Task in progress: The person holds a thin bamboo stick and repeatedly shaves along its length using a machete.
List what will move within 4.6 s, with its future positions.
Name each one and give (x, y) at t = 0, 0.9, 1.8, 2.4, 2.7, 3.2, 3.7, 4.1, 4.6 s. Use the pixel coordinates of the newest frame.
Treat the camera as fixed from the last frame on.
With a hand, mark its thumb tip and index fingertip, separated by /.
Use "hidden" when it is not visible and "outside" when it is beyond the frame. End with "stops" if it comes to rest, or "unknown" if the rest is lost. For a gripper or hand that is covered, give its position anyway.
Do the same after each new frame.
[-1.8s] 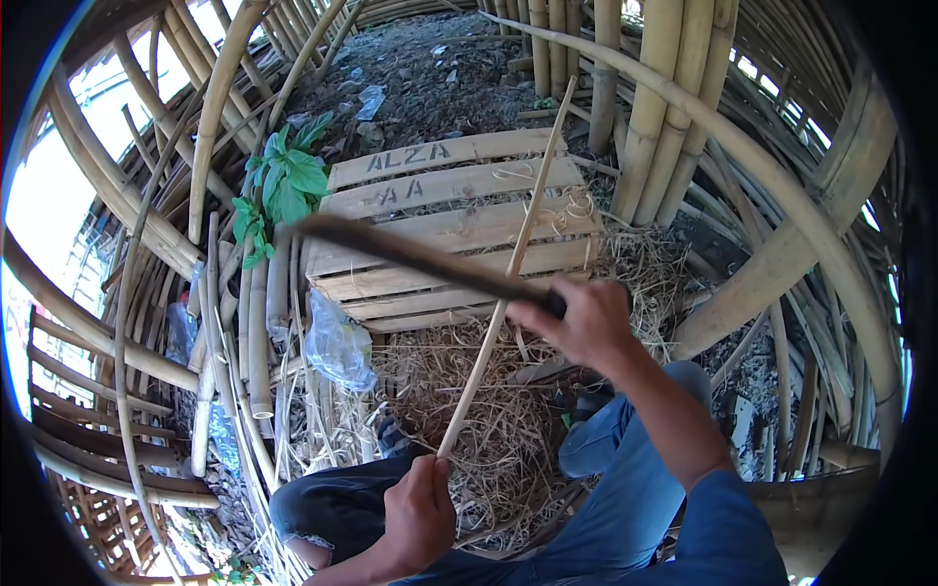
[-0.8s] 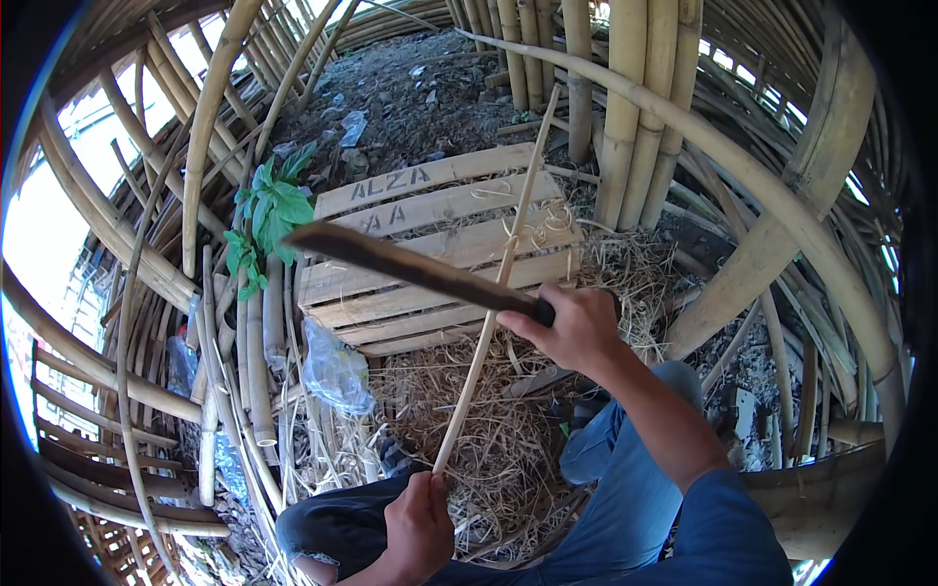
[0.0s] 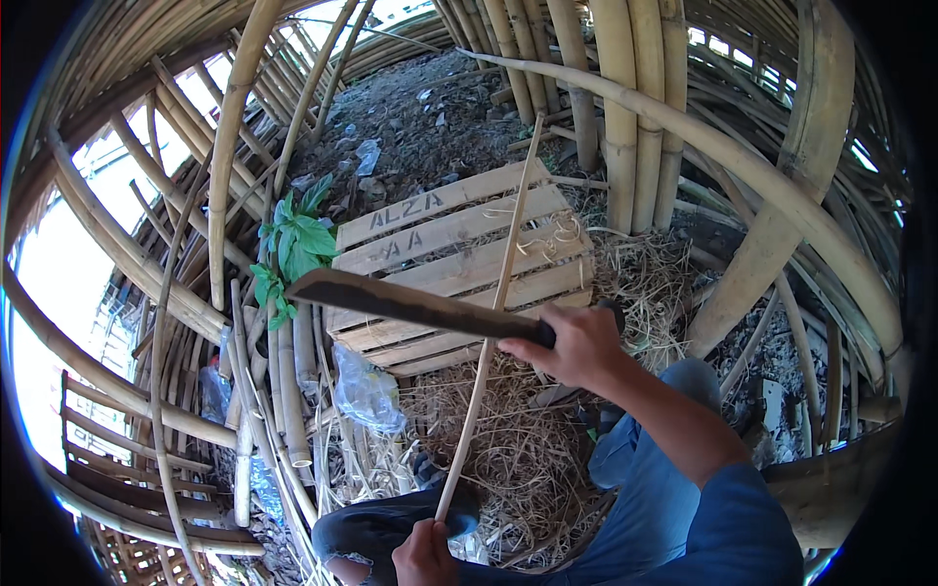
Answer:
machete with black handle: (443, 312) (439, 295) (496, 219) (574, 183) (537, 205) (578, 190) (516, 222) (393, 435) (404, 448)
thin bamboo stick: (490, 340) (469, 359) (467, 379) (459, 387) (434, 358) (549, 368) (527, 343) (462, 372) (465, 374)
left hand: (444, 535)/(443, 532) (399, 581)/(406, 578) outside outside (412, 551)/(425, 558) (529, 468)/(546, 471) (502, 474)/(523, 472) (463, 456)/(486, 452) (462, 466)/(478, 467)
right hand: (510, 351)/(550, 331) (508, 334)/(548, 328) (531, 282)/(563, 307) (585, 227)/(596, 274) (515, 319)/(531, 327) (549, 273)/(556, 281) (549, 272)/(559, 311) (469, 450)/(502, 421) (469, 455)/(506, 419)

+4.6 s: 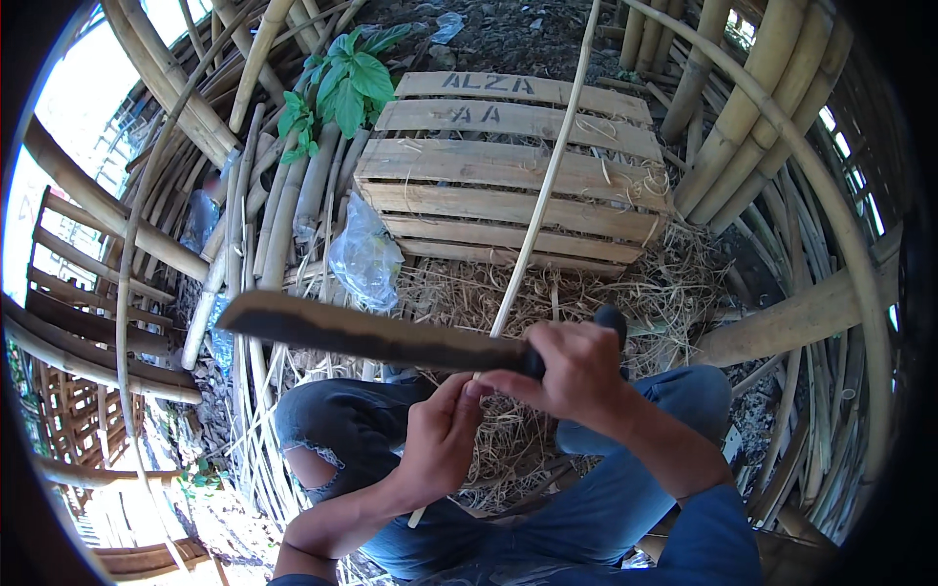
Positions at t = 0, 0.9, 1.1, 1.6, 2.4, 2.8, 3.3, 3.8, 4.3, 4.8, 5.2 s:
machete with black handle: (413, 344) (467, 233) (444, 280) (450, 280) (506, 197) (498, 211) (483, 229) (560, 134) (534, 160) (515, 179) (615, 124)
thin bamboo stick: (514, 281) (528, 270) (526, 266) (533, 250) (554, 238) (558, 227) (549, 218) (530, 226) (515, 238) (518, 254) (539, 287)
left hand: (472, 388)/(485, 393) (473, 407)/(487, 410) (471, 404)/(484, 408) (462, 413)/(476, 413) (464, 426)/(472, 426) (463, 438)/(470, 435) (450, 445)/(459, 440) (404, 462)/(407, 455) (397, 482)/(404, 476) (393, 498)/(402, 497) (400, 516)/(404, 512)
right hand: (489, 379)/(540, 352) (528, 314)/(576, 305) (513, 338)/(569, 327) (535, 330)/(580, 312) (566, 278)/(603, 283) (558, 291)/(595, 289) (566, 292)/(595, 287) (604, 223)/(619, 248) (586, 249)/(608, 260) (584, 253)/(611, 256) (591, 223)/(602, 255)

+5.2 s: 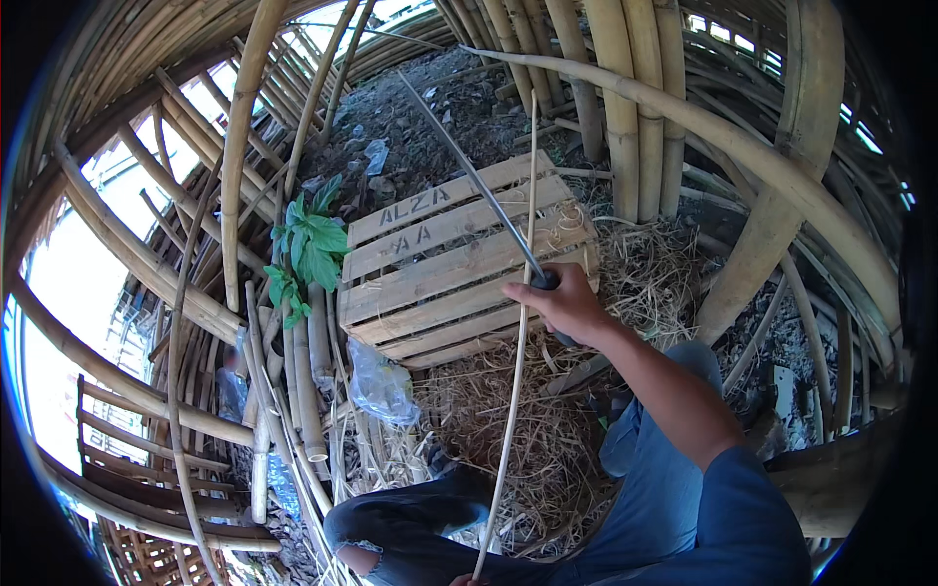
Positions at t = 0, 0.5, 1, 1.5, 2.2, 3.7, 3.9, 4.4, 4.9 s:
machete with black handle: (492, 202) (457, 224) (440, 257) (414, 387) (428, 326) (415, 393) (422, 378) (421, 386) (427, 360)
thin bamboo stick: (520, 352) (503, 358) (460, 366) (468, 367) (479, 368) (472, 382) (471, 381) (474, 387) (483, 384)
left hand: (473, 580)/(479, 577) (505, 403)/(524, 399) (460, 377)/(489, 388) (470, 404)/(493, 425) (481, 432)/(504, 457) (473, 456)/(495, 473) (471, 458)/(495, 476) (477, 460)/(499, 473) (480, 472)/(505, 483)
right hand: (510, 289)/(537, 306) (486, 356)/(499, 359) (508, 331)/(533, 322) (477, 393)/(520, 352) (488, 344)/(536, 319) (479, 400)/(527, 363) (487, 386)/(533, 350) (479, 399)/(528, 361) (488, 385)/(533, 342)

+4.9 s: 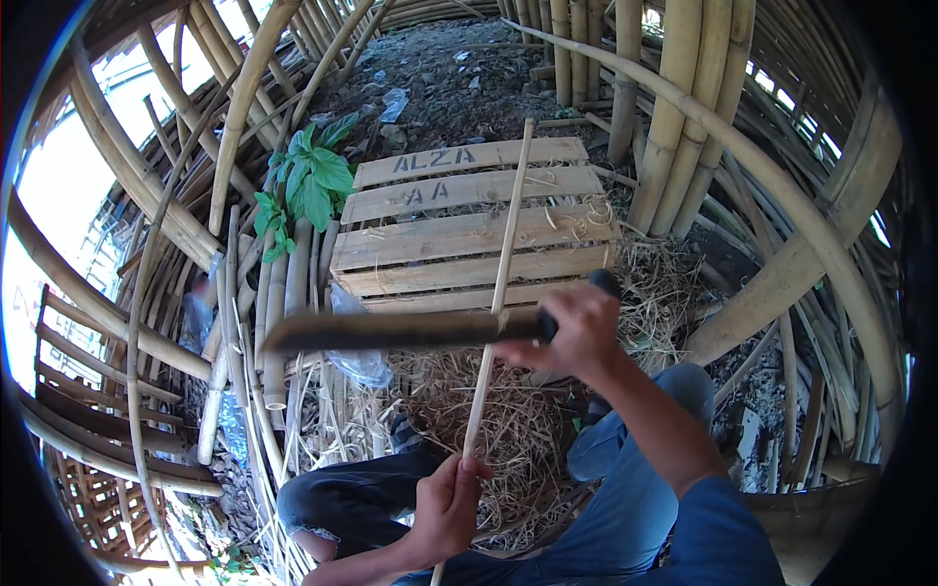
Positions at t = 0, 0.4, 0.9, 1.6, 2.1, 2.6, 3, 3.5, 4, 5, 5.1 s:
machete with black handle: (432, 330) (457, 277) (447, 303) (441, 238) (370, 334) (413, 346) (423, 366) (417, 366) (443, 290) (446, 279) (421, 318)
thin bamboo stick: (485, 366) (489, 371) (485, 370) (502, 365) (474, 384) (467, 391) (458, 417) (460, 421) (472, 423) (476, 420) (481, 419)
left hand: (467, 461)/(490, 475) (471, 456)/(491, 473) (466, 463)/(484, 480) (477, 459)/(499, 471) (464, 399)/(487, 403) (464, 409)/(483, 427) (458, 420)/(475, 439) (461, 438)/(475, 458) (469, 451)/(479, 471) (470, 460)/(478, 482) (471, 462)/(478, 485)
right hand: (496, 369)/(548, 332) (511, 324)/(567, 310) (515, 325)/(562, 305) (500, 339)/(523, 349) (474, 401)/(484, 383) (531, 361)/(525, 332) (516, 362)/(527, 347) (519, 354)/(526, 343) (539, 314)/(548, 312) (545, 310)/(551, 306) (534, 323)/(538, 321)

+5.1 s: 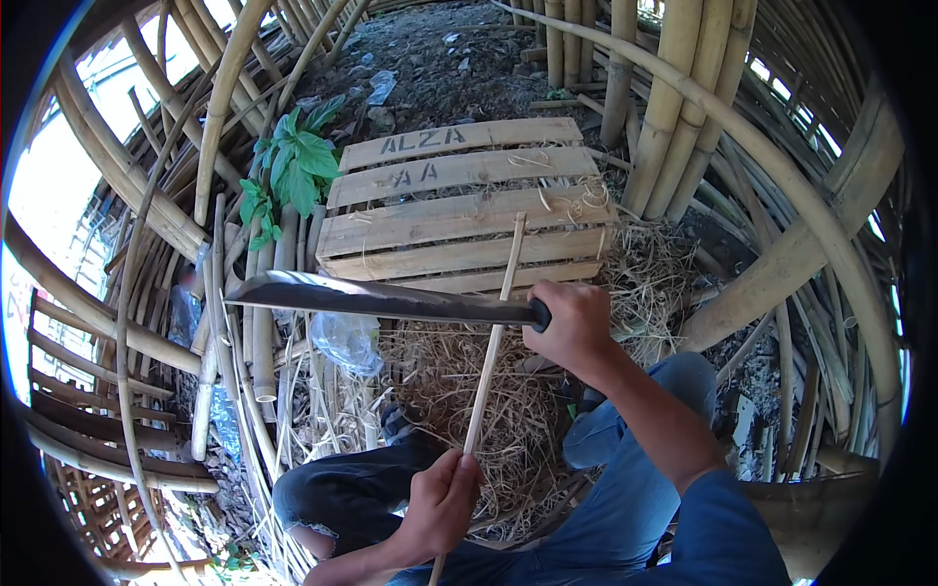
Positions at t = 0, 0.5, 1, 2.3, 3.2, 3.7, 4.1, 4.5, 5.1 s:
machete with black handle: (413, 305) (445, 256) (439, 254) (455, 277) (495, 194) (527, 155) (503, 178) (453, 250) (468, 216)
left hand: (469, 456)/(476, 480) (466, 463)/(476, 486) (464, 465)/(475, 488) (460, 475)/(471, 500) (464, 472)/(472, 497) (455, 450)/(474, 462) (461, 447)/(484, 454) (463, 448)/(476, 465) (468, 461)/(479, 491)
right hand: (532, 309)/(537, 306) (559, 276)/(565, 272) (555, 282)/(561, 280) (566, 260)/(577, 268) (587, 244)/(592, 245) (591, 254)/(602, 260) (580, 266)/(590, 271) (560, 290)/(570, 283) (570, 276)/(579, 273)

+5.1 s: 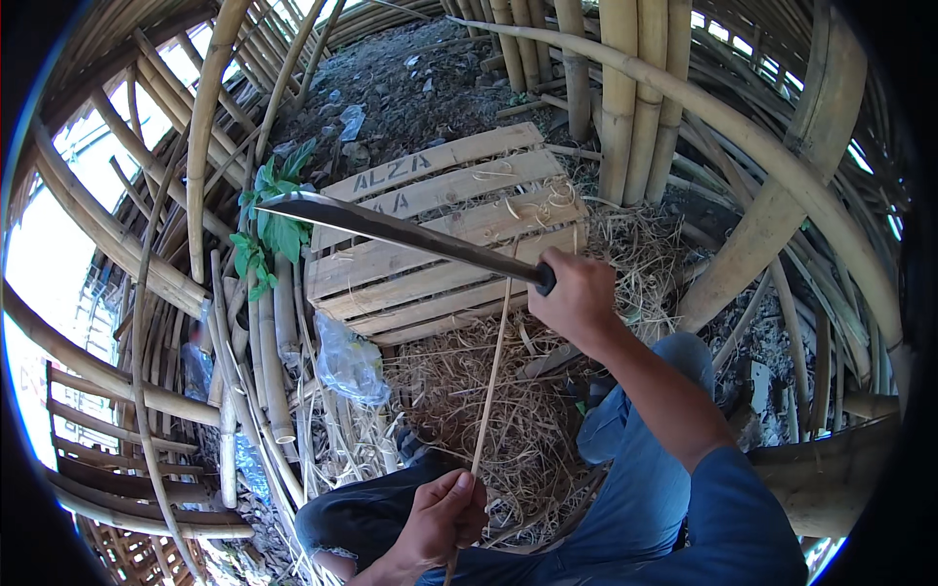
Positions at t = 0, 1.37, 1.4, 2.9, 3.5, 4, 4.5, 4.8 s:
machete with black handle: (432, 242) (510, 194) (509, 188) (418, 285) (399, 400) (402, 443) (410, 372) (409, 414)
thin bamboo stick: (484, 418) (461, 417) (457, 416) (483, 399) (469, 394) (462, 396) (461, 396) (459, 388)
left hand: (466, 473)/(481, 499) (449, 463)/(466, 491) (442, 457)/(459, 485) (481, 447)/(499, 445) (469, 452)/(489, 446) (458, 448)/(482, 447) (457, 454)/(483, 454) (458, 454)/(481, 456)
right hand: (541, 280)/(549, 276) (545, 266)/(559, 274) (539, 275)/(556, 283) (510, 330)/(539, 339) (478, 418)/(518, 378) (476, 437)/(517, 395) (477, 389)/(527, 355) (473, 414)/(513, 371)

